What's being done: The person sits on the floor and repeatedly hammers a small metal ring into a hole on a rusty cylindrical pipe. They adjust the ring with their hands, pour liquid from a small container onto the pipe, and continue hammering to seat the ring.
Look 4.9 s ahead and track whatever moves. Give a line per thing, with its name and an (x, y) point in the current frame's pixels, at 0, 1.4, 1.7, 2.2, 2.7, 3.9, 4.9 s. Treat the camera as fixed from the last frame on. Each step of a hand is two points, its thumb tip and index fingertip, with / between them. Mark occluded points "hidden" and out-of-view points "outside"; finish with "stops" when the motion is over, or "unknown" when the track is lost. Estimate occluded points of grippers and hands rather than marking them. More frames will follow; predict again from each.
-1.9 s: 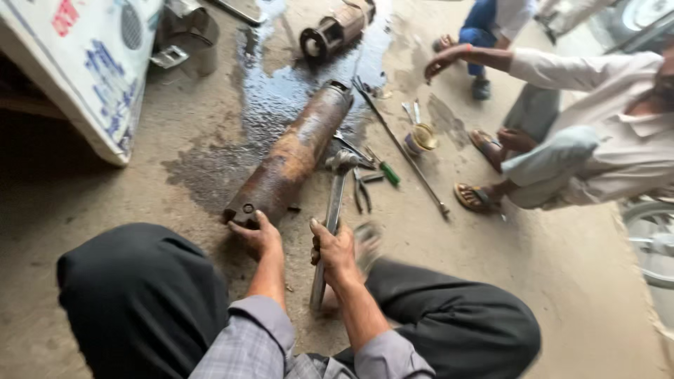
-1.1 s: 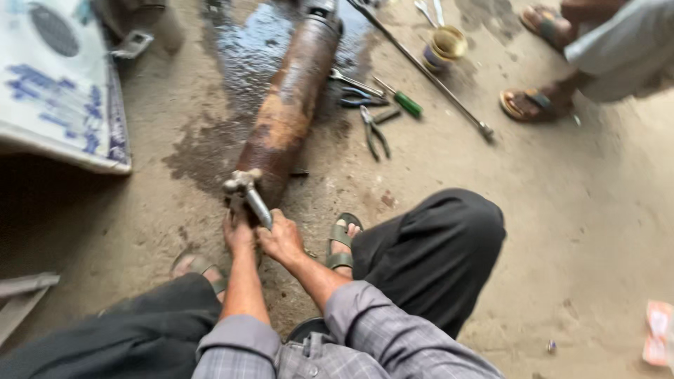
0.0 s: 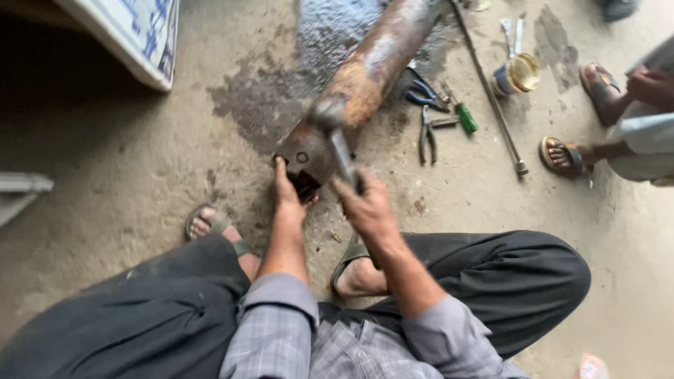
steel ball-peen hammer: (344, 163) (332, 22) (358, 77) (357, 132) (353, 156) (373, 159) (437, 125)
rusty cylindrical pipe: (358, 89) (348, 114) (361, 94) (367, 86) (363, 87) (367, 93) (375, 106)
left hand: (276, 156)/(306, 164) (290, 163)/(302, 175) (292, 161)/(302, 171) (291, 162)/(305, 169) (290, 158)/(291, 163) (290, 151)/(294, 169) (331, 175)/(294, 166)
right hand: (335, 182)/(336, 178) (314, 65)/(331, 44) (378, 115)/(382, 99) (373, 161)/(381, 143) (369, 167)/(375, 157) (392, 175)/(399, 162) (398, 162)/(406, 155)

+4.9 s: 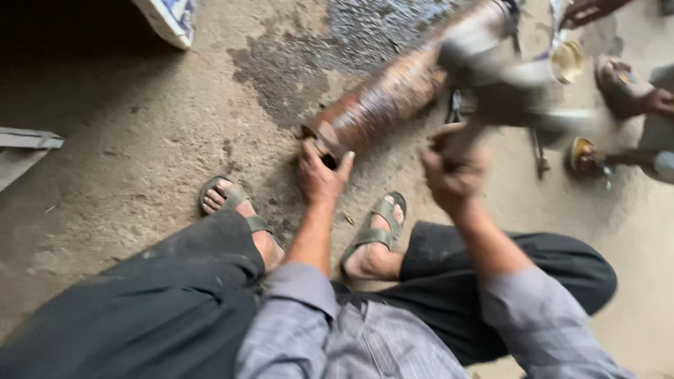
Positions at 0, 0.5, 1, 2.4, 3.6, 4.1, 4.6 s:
steel ball-peen hammer: (479, 116) (548, 103) (453, 73) (436, 105) (415, 134) (414, 156) (419, 155)
left hand: (350, 156)/(312, 143) (350, 165)/(314, 142) (350, 167)/(314, 145) stops
right hand: (429, 151)/(440, 145) (471, 140)/(478, 142) (432, 132)/(441, 135) (413, 136)/(411, 124) (425, 160)/(427, 148) (425, 170)/(420, 159) (429, 171)/(426, 157)

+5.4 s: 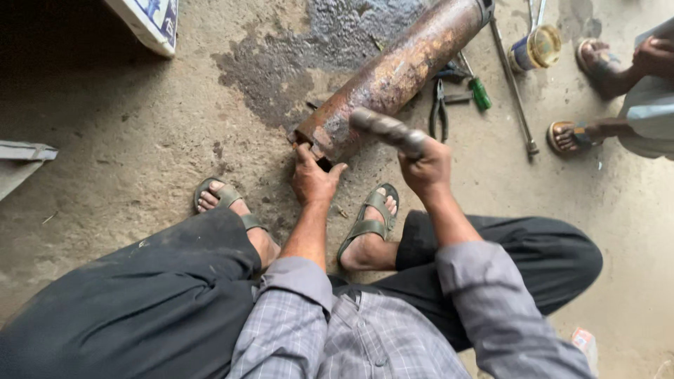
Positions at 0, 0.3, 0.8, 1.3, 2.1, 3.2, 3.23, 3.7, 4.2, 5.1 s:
steel ball-peen hammer: (405, 139) (404, 125) (379, 116) (380, 118) (385, 128) (383, 82) (383, 81) (371, 82) (372, 83) (364, 109)
rusty cylindrical pipe: (395, 77) (393, 74) (390, 75) (388, 76) (389, 75) (381, 74) stops
left hand: (344, 165)/(307, 146) (346, 161)/(311, 143) (348, 160)/(310, 138) (348, 162)/(311, 142) (291, 135)/(301, 142) (297, 130)/(308, 138) (296, 131)/(307, 139) (298, 132)/(312, 139) (295, 133)/(311, 142) (293, 139)/(303, 141)
right hand: (404, 150)/(403, 142) (407, 147)/(411, 136) (384, 136)/(387, 124) (390, 133)/(391, 123) (395, 132)/(396, 129) (391, 97)/(397, 91) (388, 94)/(396, 87) (386, 94)/(382, 84) (380, 102)/(387, 87) (376, 144)/(382, 125)

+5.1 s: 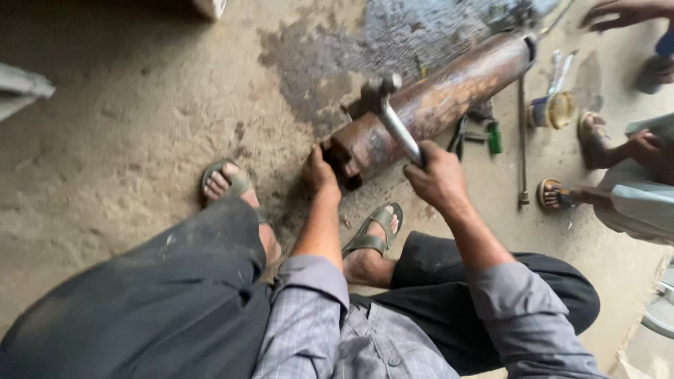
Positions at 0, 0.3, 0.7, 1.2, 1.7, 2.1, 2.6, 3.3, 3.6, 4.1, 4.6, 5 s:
steel ball-peen hammer: (400, 132) (367, 159) (364, 172) (330, 191) (357, 165) (346, 174) (332, 174) (337, 167) (347, 150) (351, 180) (350, 203) (364, 204)
rusty cylindrical pipe: (432, 107) (436, 109) (442, 112) (442, 112) (442, 112) (442, 112) (442, 112) (430, 98) (425, 99) (428, 95) (424, 90) (444, 104)
left hand: (314, 139)/(321, 143) (312, 151)/(310, 151) (296, 161)/(304, 158) (289, 161)/(294, 157) (287, 161)/(289, 158) (289, 156)/(289, 155) (293, 156)/(291, 155) (350, 162)/(341, 154) (351, 168)/(344, 157) (343, 159)/(339, 162) (309, 142)/(303, 144) (316, 164)/(305, 169)
right hand: (404, 168)/(414, 151) (375, 197)/(378, 190) (362, 217)/(362, 220) (340, 228)/(339, 224) (358, 205)/(350, 208) (347, 191)/(345, 201) (339, 187)/(340, 203) (344, 184)/(343, 200) (354, 189)/(347, 194) (354, 201)/(347, 220) (354, 238)/(347, 256) (360, 237)/(353, 252)

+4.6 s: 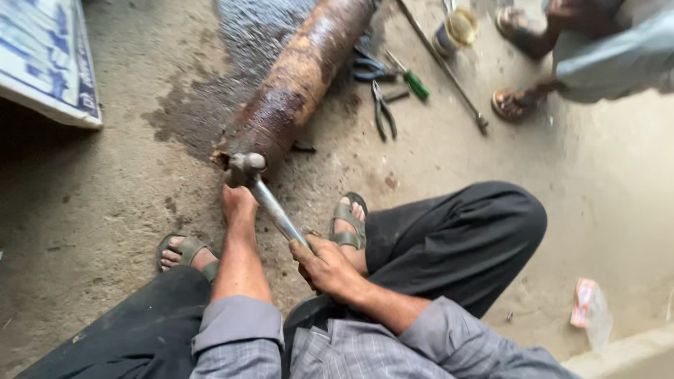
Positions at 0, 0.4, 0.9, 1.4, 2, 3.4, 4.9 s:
steel ball-peen hammer: (276, 214) (292, 208) (308, 203) (302, 199) (303, 205) (288, 201) (352, 116)
rusty cylindrical pipe: (295, 82) (320, 83) (328, 92) (326, 85) (324, 87) (316, 84) (307, 96)
left hand: (245, 177)/(244, 181) (262, 193)/(259, 201) (274, 204)/(235, 184) (279, 195)/(270, 200) (270, 196)/(269, 212) (286, 190)/(296, 198) (283, 123)/(272, 128)
right hand: (293, 242)/(300, 261) (300, 239)/(307, 255) (305, 227)/(309, 243) (298, 229)/(303, 241) (293, 233)/(300, 247) (289, 229)/(297, 236) (327, 161)/(329, 177)

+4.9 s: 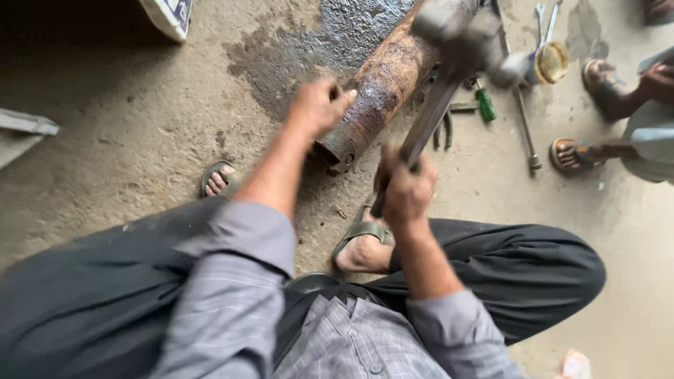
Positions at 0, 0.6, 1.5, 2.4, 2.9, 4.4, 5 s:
steel ball-peen hammer: (432, 111) (459, 78) (458, 150) (476, 240) (318, 211) (305, 207) (324, 213)
rusty cylindrical pipe: (384, 79) (386, 89) (386, 89) (386, 89) (386, 89) (385, 95) (372, 104)
left hand: (352, 98)/(337, 100) (343, 308)/(320, 319) (260, 317)/(248, 312) (305, 187)/(310, 185) (313, 97)/(314, 108) (325, 107)/(332, 112) (319, 105)/(318, 115)
right hand: (390, 147)/(385, 162) (426, 74)/(420, 94) (433, 138)/(420, 156) (420, 227)/(417, 240) (302, 221)/(310, 217) (292, 222)/(302, 216) (303, 227)/(308, 227)

